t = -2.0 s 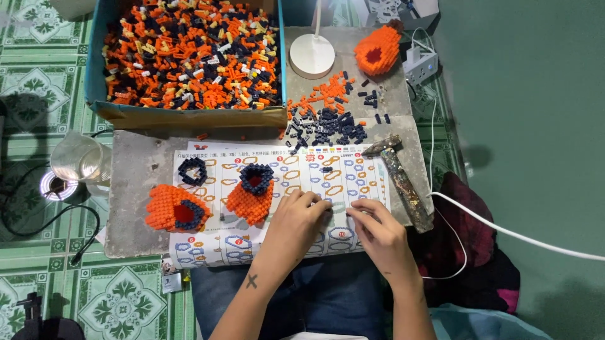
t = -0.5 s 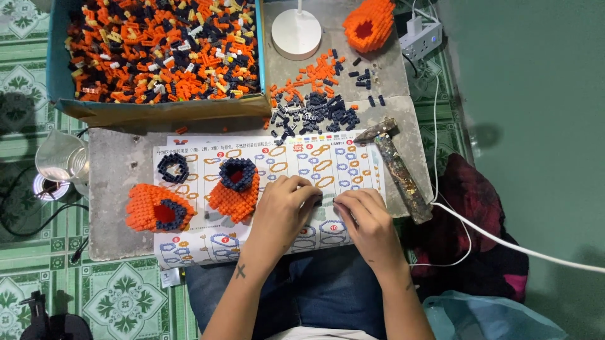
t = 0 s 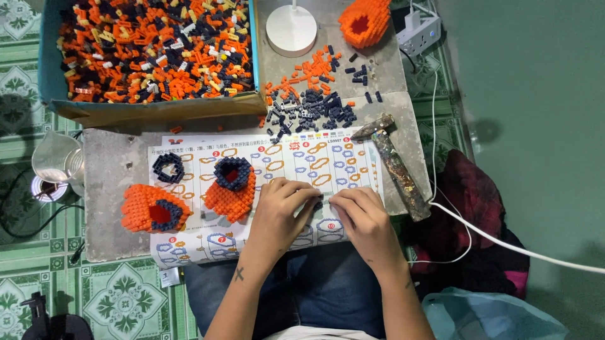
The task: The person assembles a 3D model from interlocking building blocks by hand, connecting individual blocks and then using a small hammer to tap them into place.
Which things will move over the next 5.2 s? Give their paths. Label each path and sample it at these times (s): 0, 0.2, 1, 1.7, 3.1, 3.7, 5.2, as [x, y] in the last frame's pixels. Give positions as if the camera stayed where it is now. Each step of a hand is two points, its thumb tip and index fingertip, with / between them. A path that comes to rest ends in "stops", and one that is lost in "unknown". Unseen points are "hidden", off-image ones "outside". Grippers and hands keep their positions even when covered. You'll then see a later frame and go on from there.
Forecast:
small navy block assembly: [319, 199] [319, 200] [318, 201] [319, 201] [318, 212] [318, 215] [318, 222]
left hand: [316, 201]/[322, 195] [316, 201]/[321, 196] [314, 202]/[320, 191] [317, 208]/[320, 194] [315, 227]/[317, 213] [315, 228]/[318, 213] [315, 231]/[317, 218]
right hand: [334, 203]/[329, 199] [332, 203]/[329, 199] [334, 201]/[332, 198] [336, 207]/[336, 194] [322, 218]/[325, 208] [321, 220]/[325, 211] [321, 225]/[324, 217]

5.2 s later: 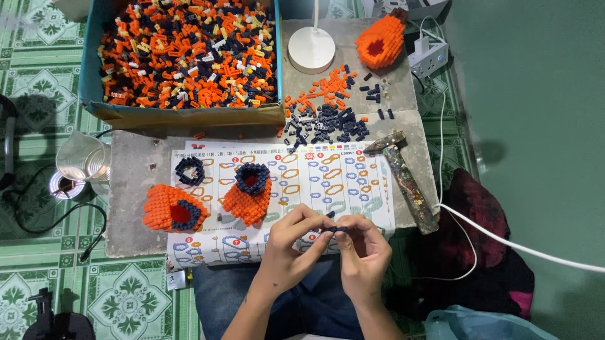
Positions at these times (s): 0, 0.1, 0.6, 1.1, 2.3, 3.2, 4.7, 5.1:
small navy block assembly: [334, 229] [334, 228] [326, 215] [319, 200] [323, 200] [335, 211] stops
left hand: [331, 238]/[334, 225] [331, 237]/[334, 225] [322, 219]/[324, 210] [318, 201]/[320, 198] [322, 202]/[323, 200] [332, 211]/[332, 209] stops
right hand: [336, 234]/[339, 226] [336, 233]/[342, 223] [329, 227]/[332, 217] [340, 195]/[344, 195] [345, 147]/[342, 143] [353, 212]/[349, 209] [341, 217]/[338, 211] [341, 215]/[338, 211]

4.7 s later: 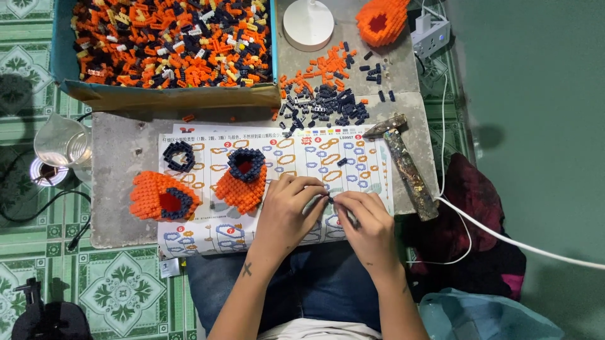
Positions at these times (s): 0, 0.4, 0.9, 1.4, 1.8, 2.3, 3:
right hand: [336, 203]/[333, 198] [336, 202]/[333, 198] [336, 202]/[333, 197] [338, 203]/[333, 198] [336, 203]/[333, 197] [336, 205]/[333, 198] [374, 195]/[373, 192]

